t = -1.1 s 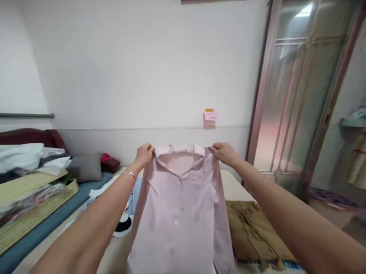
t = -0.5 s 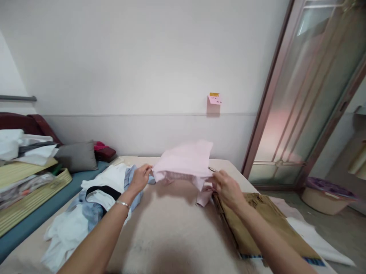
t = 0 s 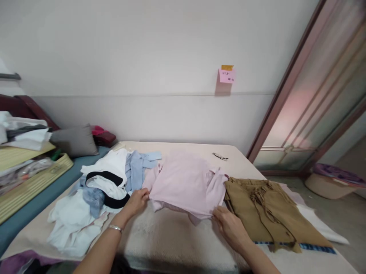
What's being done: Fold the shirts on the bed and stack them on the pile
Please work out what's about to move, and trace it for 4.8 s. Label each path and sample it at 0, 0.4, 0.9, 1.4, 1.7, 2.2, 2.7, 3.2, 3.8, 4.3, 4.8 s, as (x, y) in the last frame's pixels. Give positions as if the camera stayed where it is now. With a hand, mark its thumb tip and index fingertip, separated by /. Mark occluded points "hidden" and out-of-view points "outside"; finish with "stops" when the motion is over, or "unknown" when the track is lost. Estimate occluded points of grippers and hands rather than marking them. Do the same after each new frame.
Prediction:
pink striped button-up shirt: (183, 185) (181, 197) (181, 195) (179, 196) (178, 195) (175, 192) (178, 193) (178, 193) (182, 191) stops
left hand: (146, 196)/(147, 199) (142, 204)/(141, 208) (216, 254)/(213, 240) (210, 247)/(209, 241) (203, 244)/(209, 243) (202, 241)/(207, 238) (202, 236)/(206, 238) (184, 223)/(187, 218) (152, 213)/(156, 211) (153, 219)/(161, 216) (154, 210)/(156, 214)
right hand: (215, 216)/(214, 219) (212, 243)/(210, 243) (220, 181)/(222, 182) (224, 167)/(225, 168) (243, 172)/(245, 171) (189, 182)/(185, 185) (191, 200)/(195, 197) (195, 190)/(196, 191) (180, 237)/(181, 233) (179, 244)/(179, 233) (187, 236)/(184, 237)

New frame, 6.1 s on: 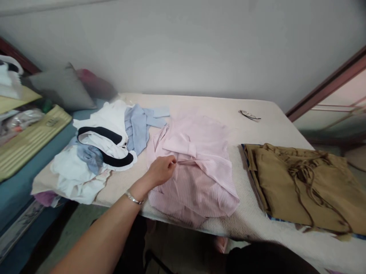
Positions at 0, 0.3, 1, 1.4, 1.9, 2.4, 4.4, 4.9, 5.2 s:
pink striped button-up shirt: (193, 166) (195, 167) (194, 166) (190, 159) (190, 159) (185, 157) hidden (174, 158) (179, 158)
left hand: (175, 163)/(177, 164) (186, 151)/(183, 146) (187, 153)/(183, 157) (213, 179)/(208, 182) (231, 205)/(221, 205) (195, 164)/(196, 163) unknown

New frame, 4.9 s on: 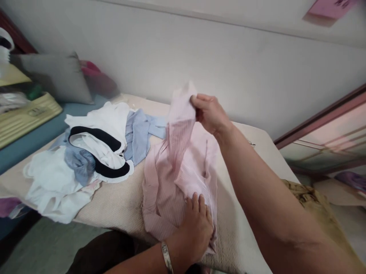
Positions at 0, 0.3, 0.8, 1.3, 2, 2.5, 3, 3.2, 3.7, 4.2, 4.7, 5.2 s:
pink striped button-up shirt: (180, 179) (181, 176) (178, 181) (182, 175) (189, 173) (188, 173) (188, 170) (187, 173) (186, 174) (182, 178) (181, 180) (179, 183)
left hand: (211, 228)/(208, 205) (211, 224)/(207, 207) (210, 220)/(207, 207) (197, 199)/(199, 199) (196, 186)/(196, 186) (198, 190)/(196, 189) (196, 188)/(194, 187) (196, 189)/(196, 189) (195, 193)/(196, 193) (209, 230)/(207, 221) (214, 232)/(209, 222) (209, 225)/(205, 220)
right hand: (190, 96)/(193, 106) (226, 98)/(221, 100) (209, 138)/(214, 133) (219, 179)/(218, 181) (204, 205)/(209, 220) (206, 221)/(209, 227) (202, 218)/(205, 224) (201, 231)/(205, 228) (213, 244)/(214, 237) (198, 190)/(202, 200) (207, 196)/(208, 199) (211, 148)/(212, 153)

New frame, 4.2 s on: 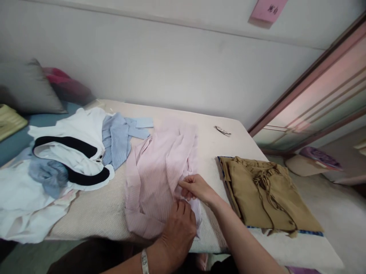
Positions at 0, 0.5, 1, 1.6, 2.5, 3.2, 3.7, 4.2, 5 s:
pink striped button-up shirt: (163, 174) (163, 176) (164, 180) (164, 181) (162, 180) (158, 171) (159, 178) (166, 188) (167, 190)
left hand: (191, 217)/(190, 210) (196, 218)/(192, 210) (194, 214)/(190, 210) (195, 216)/(192, 210) (125, 171)/(122, 173) (132, 172)/(131, 172) (134, 174)/(127, 172) (131, 170)/(130, 171) (135, 182)/(135, 185)
right hand: (178, 182)/(183, 191) (189, 187)/(190, 190) (190, 142)/(192, 147) (181, 138)/(186, 133) (159, 133)/(163, 134) unknown

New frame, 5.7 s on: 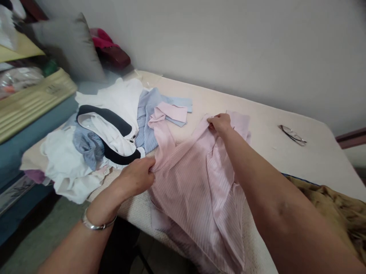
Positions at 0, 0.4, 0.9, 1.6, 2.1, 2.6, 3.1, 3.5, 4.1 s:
pink striped button-up shirt: (200, 190) (203, 193) (208, 190) (200, 182) (208, 196) (214, 204) (214, 199) (215, 183) (209, 180)
left hand: (149, 174)/(151, 175) (164, 191)/(168, 192) (172, 210)/(182, 199) (176, 215)/(184, 198) (173, 215)/(183, 198) (185, 174)/(180, 174) (181, 158)/(180, 160) (208, 122)/(205, 123) (208, 118)/(205, 118)

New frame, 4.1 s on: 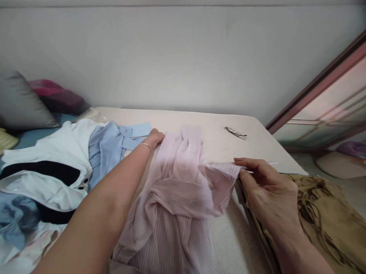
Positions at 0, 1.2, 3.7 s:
pink striped button-up shirt: (172, 204) (175, 224) (178, 203)
left hand: (165, 138)/(163, 139) (148, 222)/(138, 208) (130, 241)/(145, 229)
right hand: (240, 169)/(236, 163) (282, 164)/(280, 151) (219, 143)/(226, 144)

